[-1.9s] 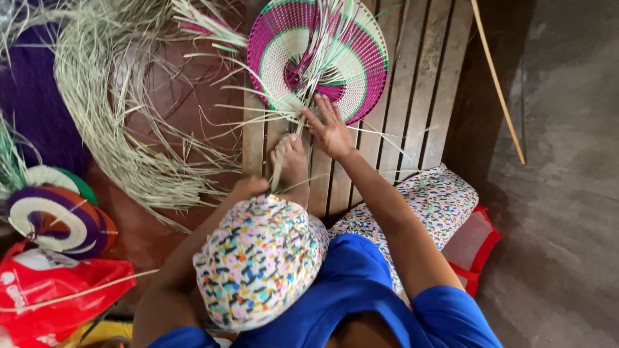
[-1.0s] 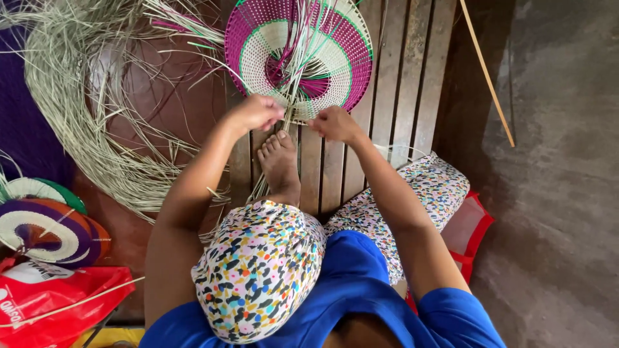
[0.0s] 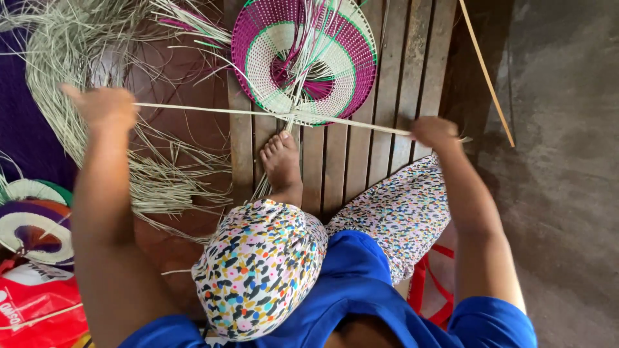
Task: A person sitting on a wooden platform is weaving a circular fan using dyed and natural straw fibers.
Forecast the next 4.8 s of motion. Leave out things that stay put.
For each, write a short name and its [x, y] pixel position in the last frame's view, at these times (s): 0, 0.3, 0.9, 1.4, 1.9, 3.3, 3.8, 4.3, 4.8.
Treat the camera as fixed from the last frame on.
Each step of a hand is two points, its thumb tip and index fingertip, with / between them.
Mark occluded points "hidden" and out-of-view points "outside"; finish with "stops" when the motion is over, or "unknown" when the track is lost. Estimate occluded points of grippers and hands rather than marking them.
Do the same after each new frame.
left hand: [146, 107]/[125, 128] [248, 94]/[234, 83] [280, 115]/[278, 116] [281, 114]/[281, 114] [270, 132]/[271, 128] [271, 152]/[266, 154] [291, 127]/[289, 130] [257, 132]/[254, 130] [284, 121]/[284, 112]
right hand: [405, 129]/[410, 129] [363, 119]/[369, 89] [302, 119]/[307, 122] [296, 133]/[295, 135] [300, 130]/[294, 131] [289, 130]/[296, 134] [287, 119]/[291, 120] [317, 109]/[323, 107] [296, 110]/[307, 103]

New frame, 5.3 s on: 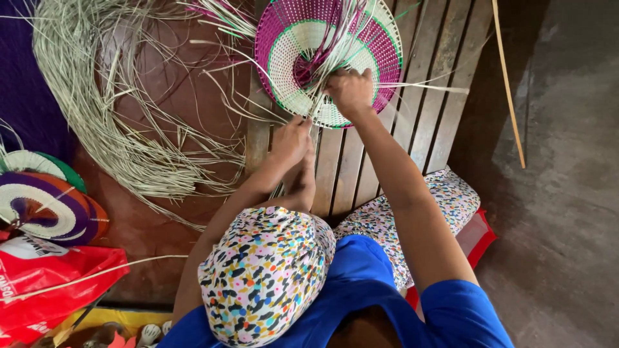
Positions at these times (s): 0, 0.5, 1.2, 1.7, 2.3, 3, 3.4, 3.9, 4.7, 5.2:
magenta, cream and green woven straw fan: [328, 60] [327, 55] [346, 56] outside outside outside outside outside [371, 29] [386, 139]
left hand: [309, 134]/[312, 122] [308, 129]/[312, 127] [308, 136]/[308, 129] [367, 122]/[391, 103] [339, 179]/[333, 177] [449, 183]/[487, 182] [354, 161]/[395, 130] [285, 97]/[323, 73] [242, 83]/[251, 87] [282, 142]/[278, 141]
right hand: [322, 92]/[329, 88] [326, 122]/[319, 121] [305, 133]/[300, 137] [430, 65]/[421, 61] outside outside [482, 115]/[455, 95] [327, 155]/[321, 158] [354, 184]/[615, 117] [332, 170]/[327, 158]

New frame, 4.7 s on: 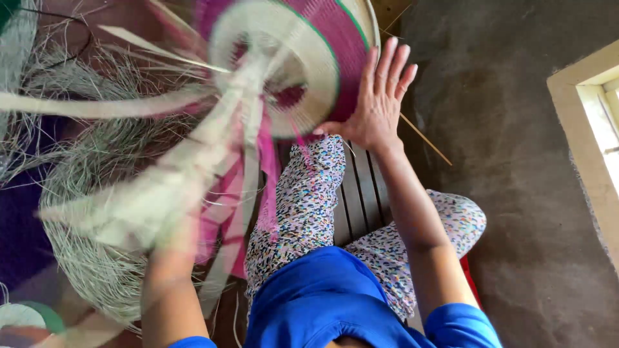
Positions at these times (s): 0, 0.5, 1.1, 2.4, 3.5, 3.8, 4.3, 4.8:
magenta, cream and green woven straw fan: [288, 58] [321, 123] [304, 187] [322, 170] [313, 182] stops
left hand: [230, 118]/[235, 121] [261, 156]/[258, 159] [273, 170]/[272, 169] [309, 166]/[297, 148] [309, 155]/[305, 150] [307, 157]/[303, 153] [305, 159]/[299, 154] [302, 160]/[292, 161]
right hand: [308, 133]/[378, 45] [295, 139]/[290, 134] [413, 180]/[411, 189] [259, 81]/[272, 79] [300, 146]/[298, 143] [302, 140]/[293, 134] [296, 137]/[298, 132] [273, 145]/[267, 138]

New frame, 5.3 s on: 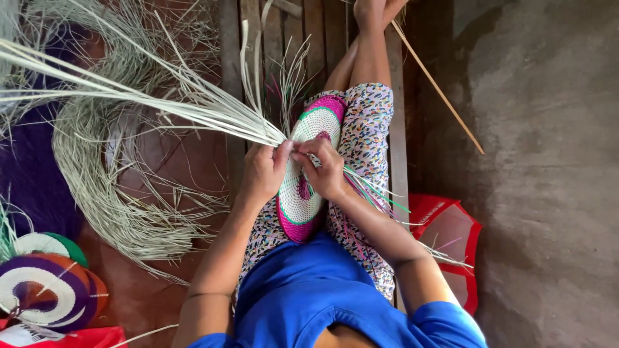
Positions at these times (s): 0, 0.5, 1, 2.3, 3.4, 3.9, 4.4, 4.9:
left hand: [290, 141]/[281, 143] [314, 194]/[313, 191] [295, 143]/[301, 135] [304, 206]/[302, 207] [290, 193]/[284, 196] [286, 140]/[290, 132] [268, 146]/[272, 143] [281, 160]/[281, 153]
right hand: [294, 153]/[304, 150] [288, 167]/[289, 158] [303, 151]/[302, 151] [294, 162]/[293, 159] [287, 164]/[292, 155] [295, 130]/[294, 132] [287, 142]/[296, 131] [289, 122]/[288, 123]

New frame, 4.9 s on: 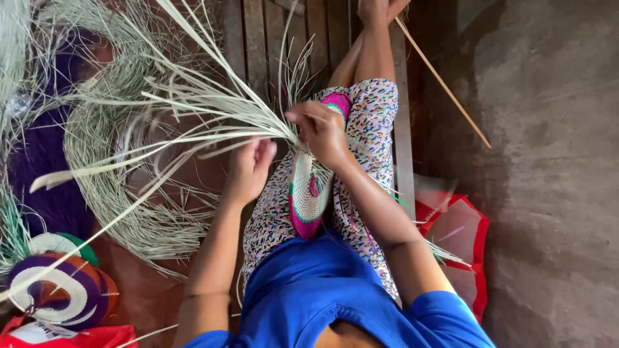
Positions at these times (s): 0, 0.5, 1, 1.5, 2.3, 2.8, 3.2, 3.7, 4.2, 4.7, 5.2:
left hand: [282, 150]/[282, 144] [280, 159]/[277, 161] [286, 153]/[287, 144] [286, 155]/[285, 158] [294, 136]/[294, 135] [280, 139]/[282, 133] [278, 124]/[282, 126] [289, 104]/[293, 114] [307, 101]/[304, 105] [301, 102]/[303, 100] [297, 104]/[299, 101]
right hand: [289, 113]/[288, 113] [295, 139]/[295, 134] [298, 107]/[298, 108] [308, 129]/[310, 125] [254, 248]/[249, 244] [273, 261]/[269, 257] [306, 183]/[301, 180] [316, 132]/[315, 135] [313, 126]/[312, 123] [302, 115]/[313, 104] [298, 113]/[297, 106]

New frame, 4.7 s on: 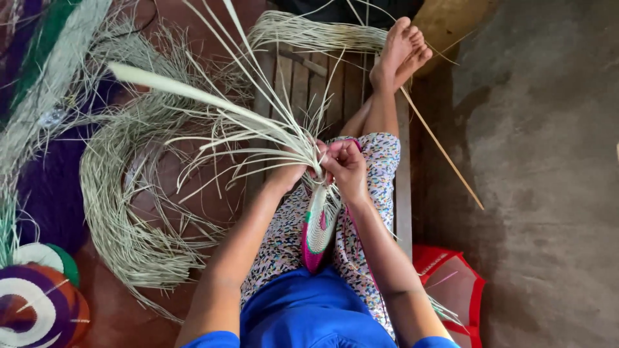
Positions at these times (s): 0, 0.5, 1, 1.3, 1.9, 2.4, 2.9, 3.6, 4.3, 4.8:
magenta, cream and green woven straw fan: [324, 208] [322, 208] [321, 208] [323, 205] [321, 201] [326, 202] [327, 202] [328, 202] [339, 198] [326, 164]
left hand: [319, 147]/[321, 145] [316, 147]/[318, 145] [312, 147]/[315, 145] [311, 149]/[314, 147] [290, 168]/[290, 170] [314, 179]/[313, 179] [326, 165]/[329, 163] [327, 165]/[329, 160] [335, 170]/[338, 166] [328, 102]/[334, 99]
right hand: [320, 157]/[331, 149] [318, 154]/[318, 148] [316, 153]/[308, 147] [316, 152]/[314, 147] [316, 170]/[323, 168] [312, 171]/[312, 167] [332, 155]/[331, 158] [329, 148]/[337, 143] unknown

